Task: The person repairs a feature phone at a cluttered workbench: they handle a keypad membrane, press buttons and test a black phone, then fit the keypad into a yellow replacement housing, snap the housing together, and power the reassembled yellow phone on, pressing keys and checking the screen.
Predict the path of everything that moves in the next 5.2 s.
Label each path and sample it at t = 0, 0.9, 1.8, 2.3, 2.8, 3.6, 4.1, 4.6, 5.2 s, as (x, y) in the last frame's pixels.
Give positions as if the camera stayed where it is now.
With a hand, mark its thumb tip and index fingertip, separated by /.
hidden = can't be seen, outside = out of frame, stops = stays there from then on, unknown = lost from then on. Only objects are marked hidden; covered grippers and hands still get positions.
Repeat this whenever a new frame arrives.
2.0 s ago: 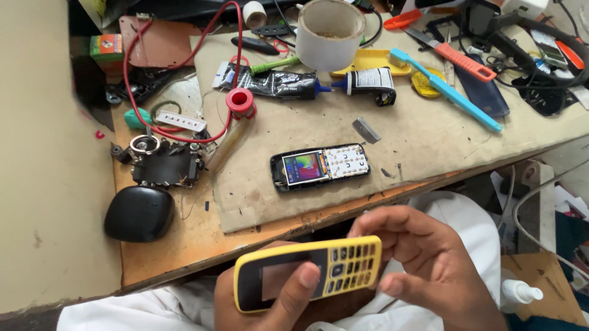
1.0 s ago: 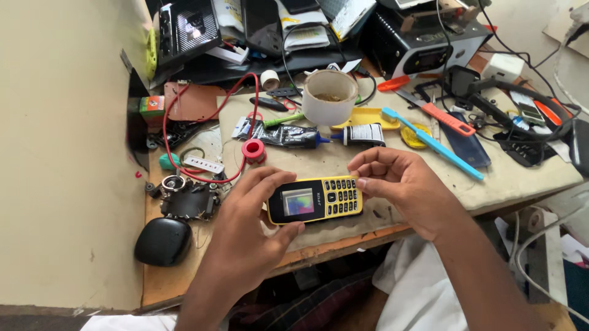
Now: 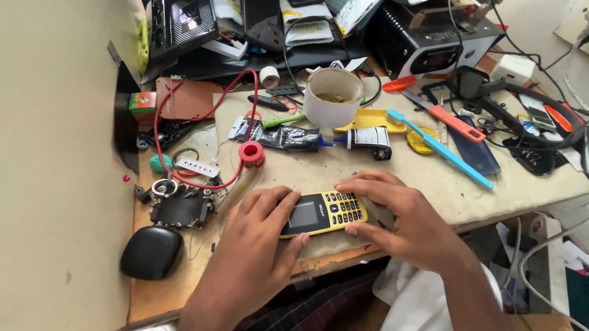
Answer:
yellow phone housing with keypad: (320, 212) (323, 205) (346, 205) (347, 211) (325, 217) (251, 232) (271, 242) stops
black phone body: hidden hidden (353, 206) (354, 207) (323, 208) (231, 239) (281, 243) (281, 240) (285, 237)
left hand: (305, 240)/(294, 193) (317, 231)/(301, 192) (343, 223)/(345, 200) (347, 226)/(340, 200) (325, 236)/(321, 198) (235, 259)/(251, 232) (290, 286)/(279, 239) (290, 290)/(277, 242) (289, 290)/(283, 238)
right hand: (346, 232)/(338, 190) (346, 222)/(361, 206) (370, 224)/(375, 204) (372, 228)/(375, 203) (338, 234)/(344, 196) (307, 241)/(306, 203) (311, 266)/(325, 205) (310, 269)/(317, 209) (309, 266)/(316, 207)

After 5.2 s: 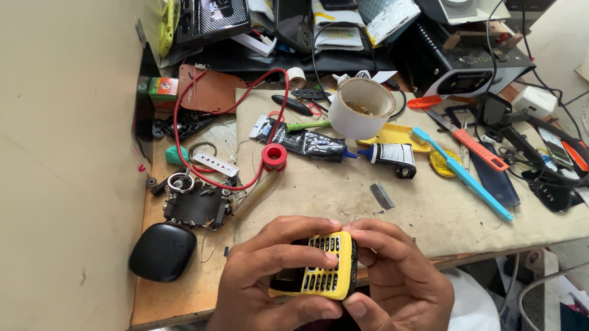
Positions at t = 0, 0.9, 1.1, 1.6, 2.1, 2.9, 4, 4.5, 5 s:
yellow phone housing with keypad: (313, 267) (325, 258) (336, 253) (356, 258) (319, 249) (362, 293) (346, 253) (352, 269) (432, 260)
black phone body: (352, 268) hidden hidden hidden hidden (369, 283) (348, 247) (354, 263) (438, 252)
left hand: (336, 320)/(331, 261) (360, 295)/(343, 244) (371, 283)/(351, 231) (381, 289)/(378, 227) (288, 217)/(302, 190) outside/(417, 292) (307, 182)/(306, 221) (292, 197)/(311, 236) (403, 259)/(408, 237)
right hand: (356, 294)/(359, 228) (373, 281)/(370, 226) (385, 270)/(378, 216) (393, 257)/(377, 230) (365, 279)/(367, 238) (393, 273)/(387, 246) (364, 265)/(356, 241) (370, 286)/(364, 258) (413, 270)/(430, 239)

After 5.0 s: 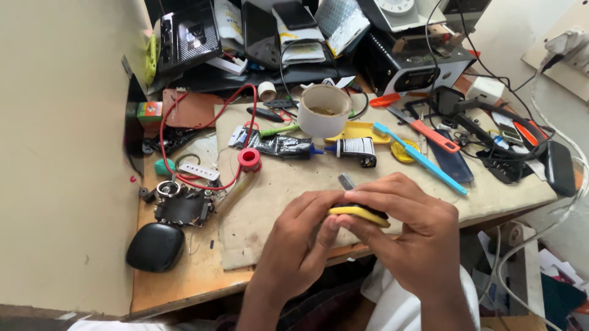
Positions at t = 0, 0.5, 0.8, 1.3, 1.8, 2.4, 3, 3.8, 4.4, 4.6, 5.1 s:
yellow phone housing with keypad: (357, 214) (336, 227) (319, 243) (295, 250) (273, 224) (278, 228) (256, 222) (288, 254) (314, 245) stops
black phone body: (361, 208) (336, 219) (319, 233) (297, 228) (270, 216) (275, 218) (255, 214) (286, 238) (315, 236) stops
left hand: (335, 217)/(340, 201) (317, 231)/(321, 207) (313, 251)/(315, 220) (297, 257)/(293, 230) (236, 238)/(246, 218) (252, 237)/(251, 216) (247, 228)/(245, 213) (281, 265)/(266, 237) (322, 254)/(309, 219) (323, 253)/(315, 223) (325, 244)/(319, 224)
right hand: (344, 224)/(352, 197) (344, 246)/(343, 212) (331, 260)/(329, 226) (306, 265)/(304, 232) (292, 226)/(284, 201) (304, 233)/(297, 209) (268, 229)/(265, 210) (317, 255)/(311, 233) (335, 249)/(327, 223) (328, 258)/(325, 226) (327, 251)/(330, 226)

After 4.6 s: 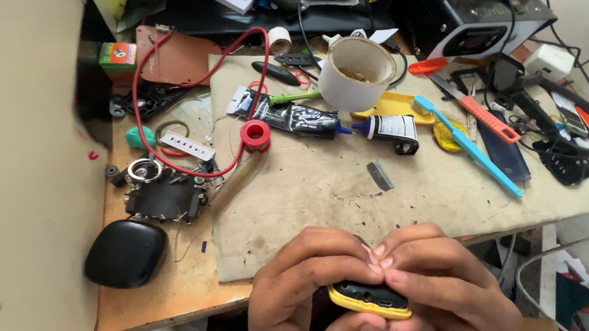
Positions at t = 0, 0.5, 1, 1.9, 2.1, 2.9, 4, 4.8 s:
yellow phone housing with keypad: (368, 307) (368, 297) (417, 224) (380, 227) (384, 216) (395, 207) (323, 242) (301, 206)
black phone body: (370, 293) (369, 285) (429, 207) (380, 233) (384, 222) (395, 213) (324, 230) hidden
left hand: (385, 323)/(371, 268) (388, 309)/(373, 265) (438, 255)/(408, 184) (389, 248)/(393, 220) (385, 230)/(389, 211) (395, 221)/(399, 198) (313, 256)/(303, 227) (285, 237)/(264, 166)
right hand: (389, 327)/(388, 275) (384, 308)/(392, 272) (448, 233)/(439, 208) (415, 244)/(407, 217) (411, 234)/(403, 204) (408, 223)/(403, 197) (379, 250)/(369, 221) (332, 225)/(315, 183)

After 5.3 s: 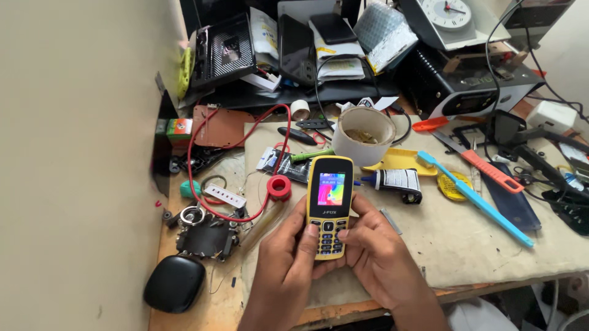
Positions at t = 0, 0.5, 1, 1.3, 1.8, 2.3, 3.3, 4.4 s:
left hand: (316, 227)/(322, 196) (315, 239)/(324, 202) stops
right hand: (344, 231)/(327, 198) (346, 242)/(329, 198) (346, 238)/(327, 200) (347, 237)/(329, 201) (343, 248)/(329, 197) (342, 246)/(329, 198) (345, 247)/(325, 201) (337, 243)/(328, 204)

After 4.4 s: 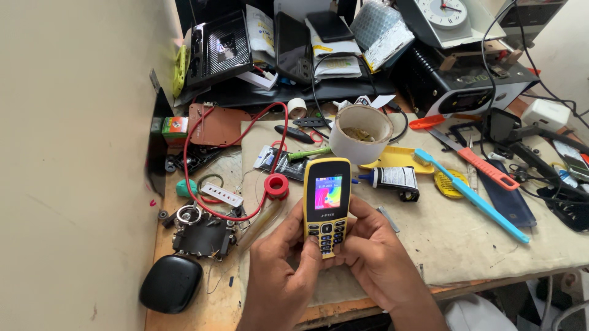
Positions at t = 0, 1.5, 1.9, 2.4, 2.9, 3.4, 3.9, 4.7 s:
left hand: (316, 236)/(317, 195) (317, 238)/(318, 197) (315, 237)/(322, 200) (317, 244)/(321, 200) (321, 238)/(328, 211) stops

